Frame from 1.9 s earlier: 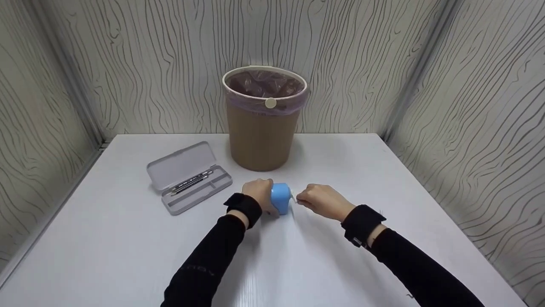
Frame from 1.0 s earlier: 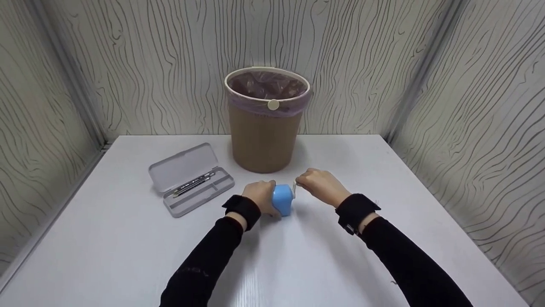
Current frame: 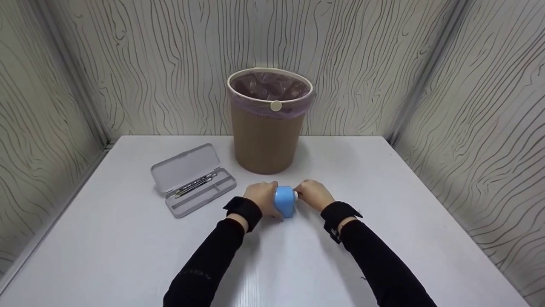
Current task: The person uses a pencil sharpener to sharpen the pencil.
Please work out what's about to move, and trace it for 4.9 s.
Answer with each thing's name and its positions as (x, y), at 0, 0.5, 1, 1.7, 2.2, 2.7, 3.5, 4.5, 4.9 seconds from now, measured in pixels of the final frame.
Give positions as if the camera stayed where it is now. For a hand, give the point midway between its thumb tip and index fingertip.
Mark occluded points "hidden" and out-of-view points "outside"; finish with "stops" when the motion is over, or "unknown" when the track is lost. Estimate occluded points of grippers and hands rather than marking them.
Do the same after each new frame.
right hand: (303, 203) (304, 213) (308, 222) (313, 219) (313, 218) (314, 203) (310, 191) (309, 218) (311, 223)

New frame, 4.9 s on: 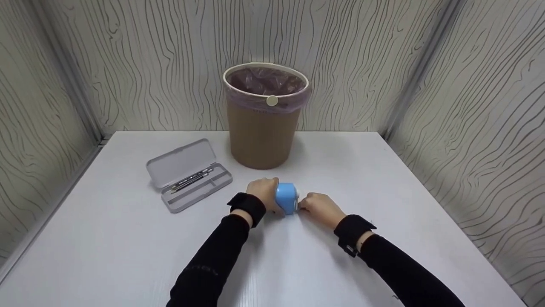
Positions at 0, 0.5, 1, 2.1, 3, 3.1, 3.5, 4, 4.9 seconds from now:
right hand: (307, 217) (310, 221) (310, 217) (303, 185) (301, 186) (301, 187) (300, 188) (303, 202) (308, 215)

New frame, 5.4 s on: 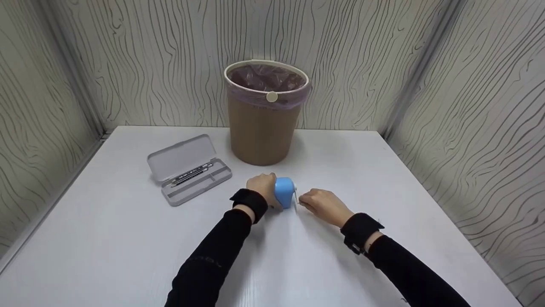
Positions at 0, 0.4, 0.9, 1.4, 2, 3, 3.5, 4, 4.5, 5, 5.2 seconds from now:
right hand: (308, 211) (309, 195) (305, 182) (302, 180) (300, 183) (303, 202) (306, 210) (309, 203) (305, 184) (300, 190) (303, 196)

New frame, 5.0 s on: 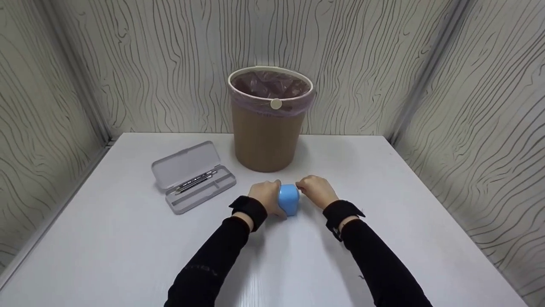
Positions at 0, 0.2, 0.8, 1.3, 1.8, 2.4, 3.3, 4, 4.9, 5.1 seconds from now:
right hand: (306, 197) (308, 204) (309, 215) (313, 219) (311, 192) (306, 197) (308, 215) (309, 210) stops

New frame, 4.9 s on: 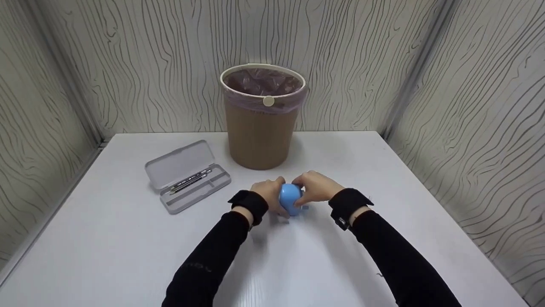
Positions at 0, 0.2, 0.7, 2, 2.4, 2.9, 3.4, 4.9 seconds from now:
left hand: (293, 208) (290, 208) (272, 204) (272, 204) (271, 205) (268, 205) stops

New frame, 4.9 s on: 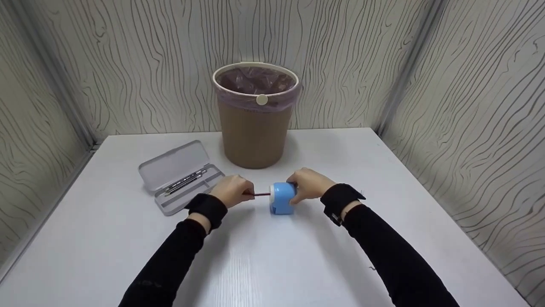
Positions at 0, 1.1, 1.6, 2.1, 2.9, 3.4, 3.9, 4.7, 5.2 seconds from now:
red pencil: (259, 194) (257, 194) (256, 194) (248, 190) (233, 184) (233, 183) (243, 173) (263, 163) (262, 165)
right hand: (296, 204) (295, 203) (294, 203) (299, 203) (305, 197) (303, 197) (294, 180) (270, 174) (266, 177)

